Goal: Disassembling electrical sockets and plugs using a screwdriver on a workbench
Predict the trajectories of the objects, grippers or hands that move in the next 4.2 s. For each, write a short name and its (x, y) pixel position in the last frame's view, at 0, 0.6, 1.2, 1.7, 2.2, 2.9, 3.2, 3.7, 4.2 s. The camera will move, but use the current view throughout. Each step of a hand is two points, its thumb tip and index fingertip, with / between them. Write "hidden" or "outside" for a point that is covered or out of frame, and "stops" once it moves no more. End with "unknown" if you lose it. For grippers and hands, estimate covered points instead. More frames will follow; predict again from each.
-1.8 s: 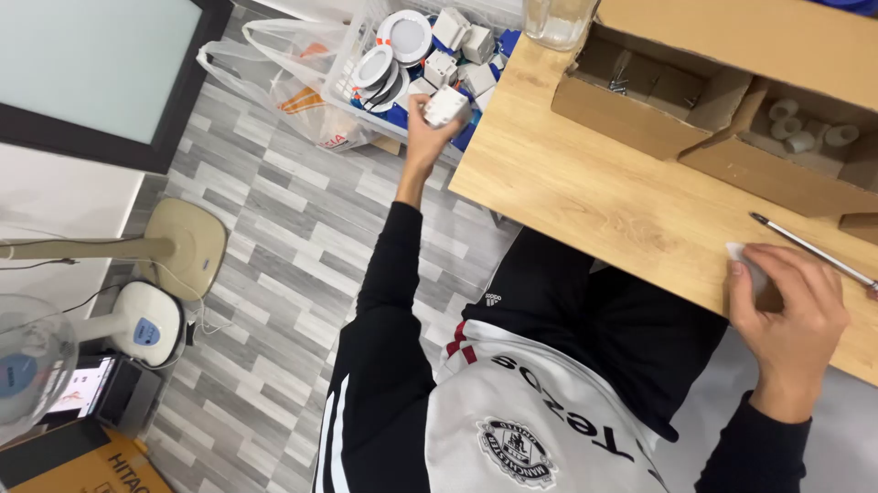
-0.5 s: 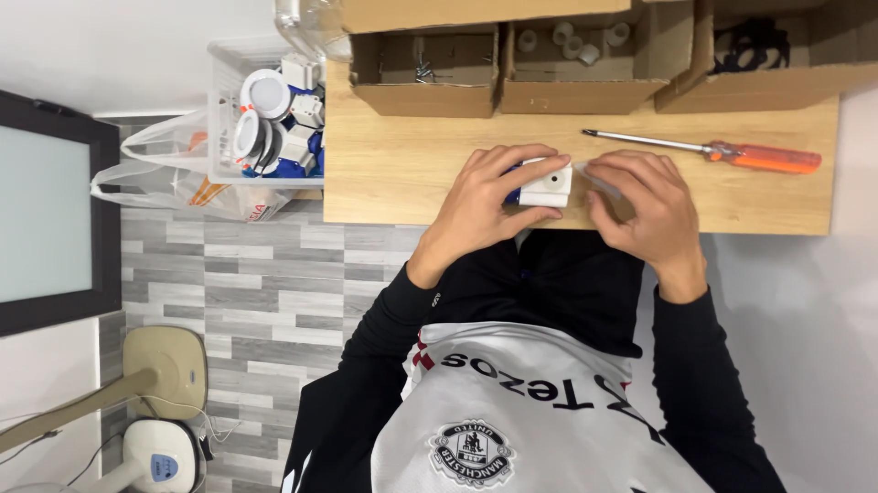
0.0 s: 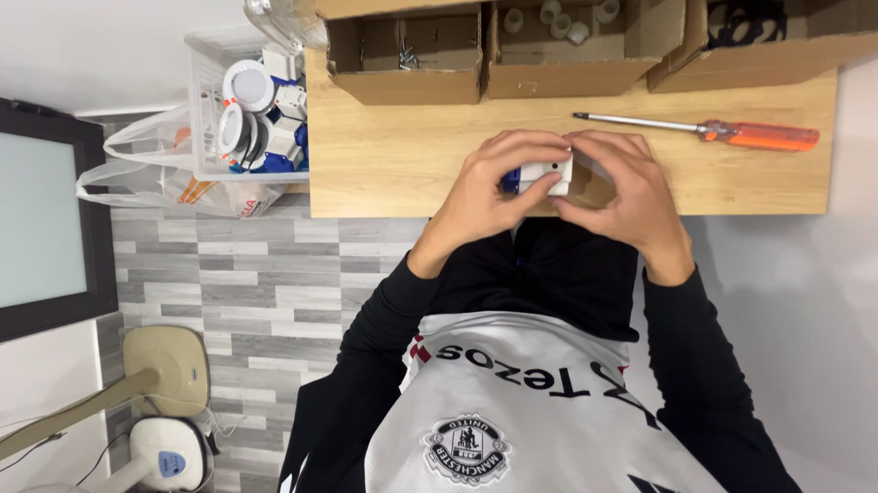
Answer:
white and blue electrical socket: (540, 174) (548, 177) (551, 181) (544, 178) (545, 176) (544, 171) (543, 176) (506, 168) (524, 174)
orange-handled screwdriver: (707, 130) (707, 130) (707, 130) (707, 130) (707, 130) (707, 130) (707, 130) (704, 137) (712, 221)
left hand: (562, 179)/(573, 158) (552, 177)/(577, 159) (554, 177)/(580, 163) (571, 199)/(590, 165) (574, 173)/(566, 153) (601, 144)/(589, 133) (553, 187)/(573, 183) (509, 207)/(527, 144) (549, 210)/(533, 153)
right hand: (554, 199)/(570, 141) (552, 195)/(571, 142) (549, 192)/(573, 145) (560, 192)/(573, 153) (543, 202)/(568, 148) (546, 197)/(565, 160) (620, 170)/(640, 133) (723, 148)/(736, 133) (769, 244)/(780, 229)

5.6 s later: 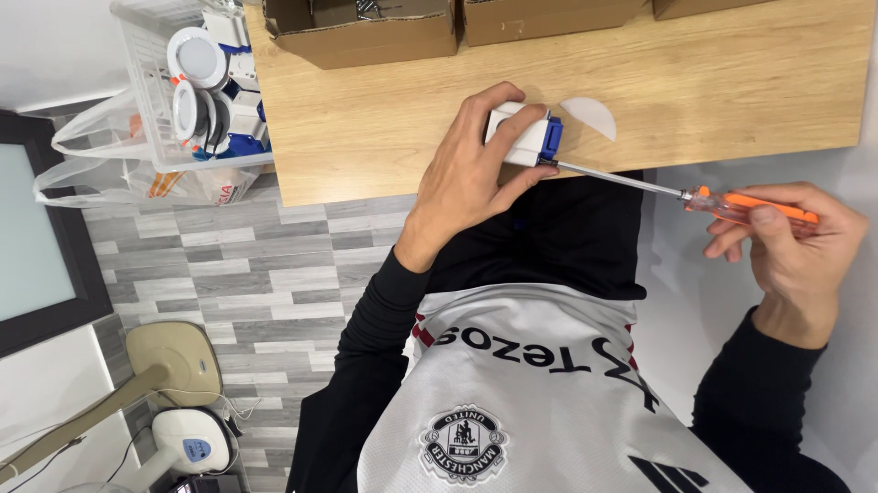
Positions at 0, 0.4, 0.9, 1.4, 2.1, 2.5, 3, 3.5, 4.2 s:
right hand: (753, 203)/(739, 199) (724, 226)/(746, 198) (728, 212)/(748, 186) (743, 199)/(737, 190) (736, 206)/(754, 188) (756, 187)/(742, 180) (765, 187)/(741, 181) (742, 210)/(748, 180) (769, 188)/(748, 187)

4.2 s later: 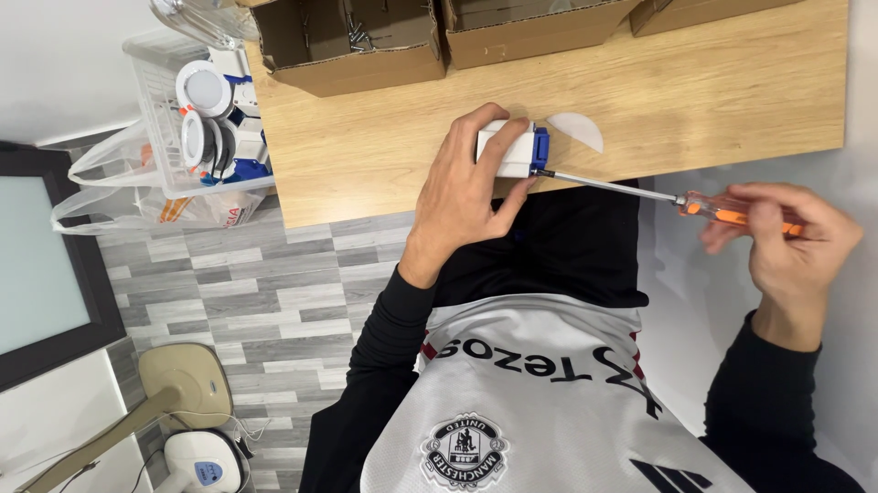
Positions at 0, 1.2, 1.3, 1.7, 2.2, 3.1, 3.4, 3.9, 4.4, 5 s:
orange-handled screwdriver: (683, 201) (683, 200) (684, 198) (683, 199) (702, 200) (733, 189) (724, 195) (709, 191) (690, 183) (685, 185)
left hand: (533, 172)/(522, 122) (532, 173)/(519, 121) (533, 173)/(519, 120) (532, 170)/(519, 121) (545, 170)/(545, 154) (514, 142)/(498, 104) (545, 185)/(531, 128) (539, 180)/(538, 145) (536, 178)/(544, 143) (548, 186)/(545, 145)
right hand: (754, 192)/(735, 192) (746, 198)/(739, 191) (736, 212)/(748, 194) (735, 207)/(737, 190) (756, 228)/(763, 204) (799, 218)/(810, 193) (807, 206)/(814, 195) (797, 204)/(803, 196) (772, 192)/(779, 185) (743, 198)/(753, 183)

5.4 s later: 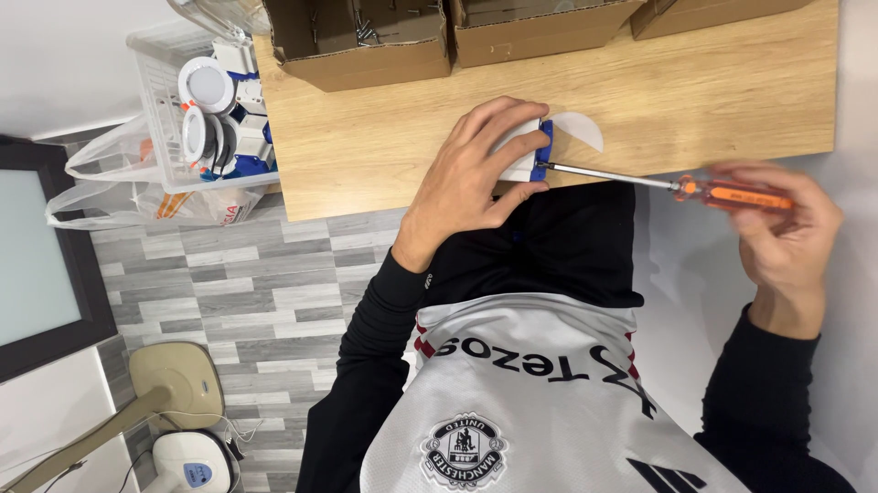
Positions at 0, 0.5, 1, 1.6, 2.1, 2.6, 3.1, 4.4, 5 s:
left hand: (547, 180)/(546, 142) (546, 181)/(546, 141) (546, 181)/(546, 141) (547, 182)/(556, 137) (547, 182)/(554, 135) (545, 181)/(553, 134) (547, 182)/(553, 136) (532, 165)/(551, 133) (539, 161)/(553, 133)
right hand: (738, 213)/(742, 178) (717, 213)/(751, 191) (724, 204)/(745, 191) (724, 209)/(746, 192) (726, 204)/(743, 189) (726, 199)/(737, 188) (739, 186)/(728, 189) (737, 200)/(746, 189) (738, 207)/(746, 189)

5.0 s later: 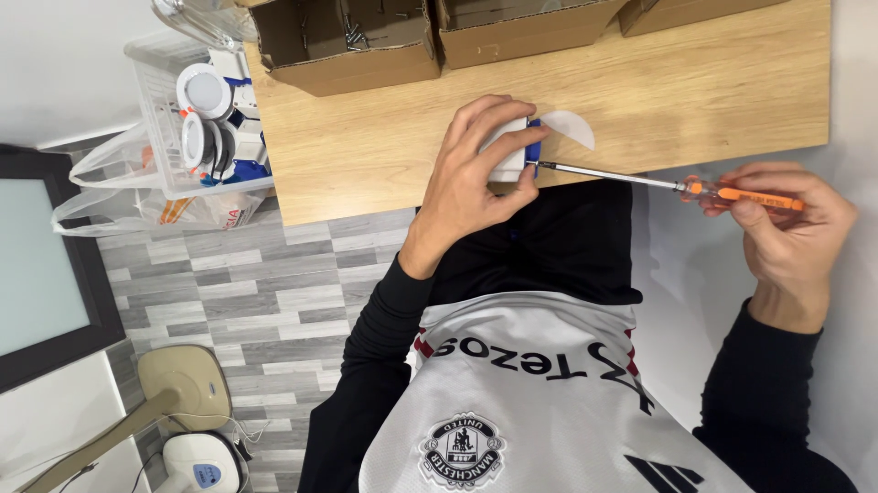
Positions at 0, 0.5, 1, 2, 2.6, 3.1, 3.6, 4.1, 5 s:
orange-handled screwdriver: (683, 186) (700, 182) (719, 176) (713, 173) (698, 177) (685, 182) stops
left hand: (531, 160)/(544, 132) (539, 155)/(542, 138) (383, 21)/(359, 33) (555, 173)/(537, 132) (550, 171)/(544, 150) (545, 168)/(549, 148) stops
right hand: (735, 202)/(744, 184) (763, 210)/(762, 189) (779, 209)/(778, 184) (807, 181)/(812, 174) (792, 184)/(796, 177) (763, 181)/(753, 178) (717, 209)/(748, 194) (732, 199)/(746, 179) (720, 203)/(755, 177)

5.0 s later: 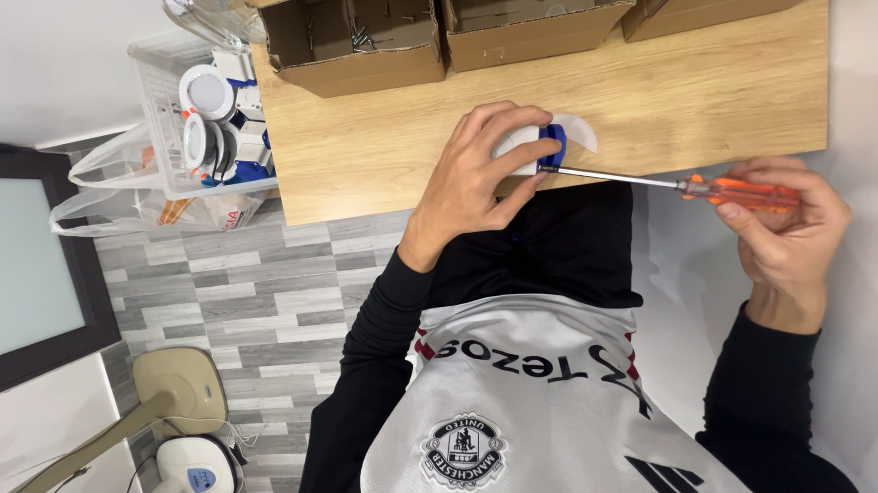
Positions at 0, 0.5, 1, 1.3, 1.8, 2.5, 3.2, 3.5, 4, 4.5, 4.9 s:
right hand: (720, 205)/(754, 180) (734, 200)/(749, 181) (734, 188)/(732, 183) (721, 205)/(752, 182) (734, 196)/(752, 168) (731, 201)/(758, 175) (730, 204)/(757, 178) (751, 178)/(734, 172) (726, 210)/(744, 170) (726, 207)/(759, 179) (737, 201)/(740, 184)

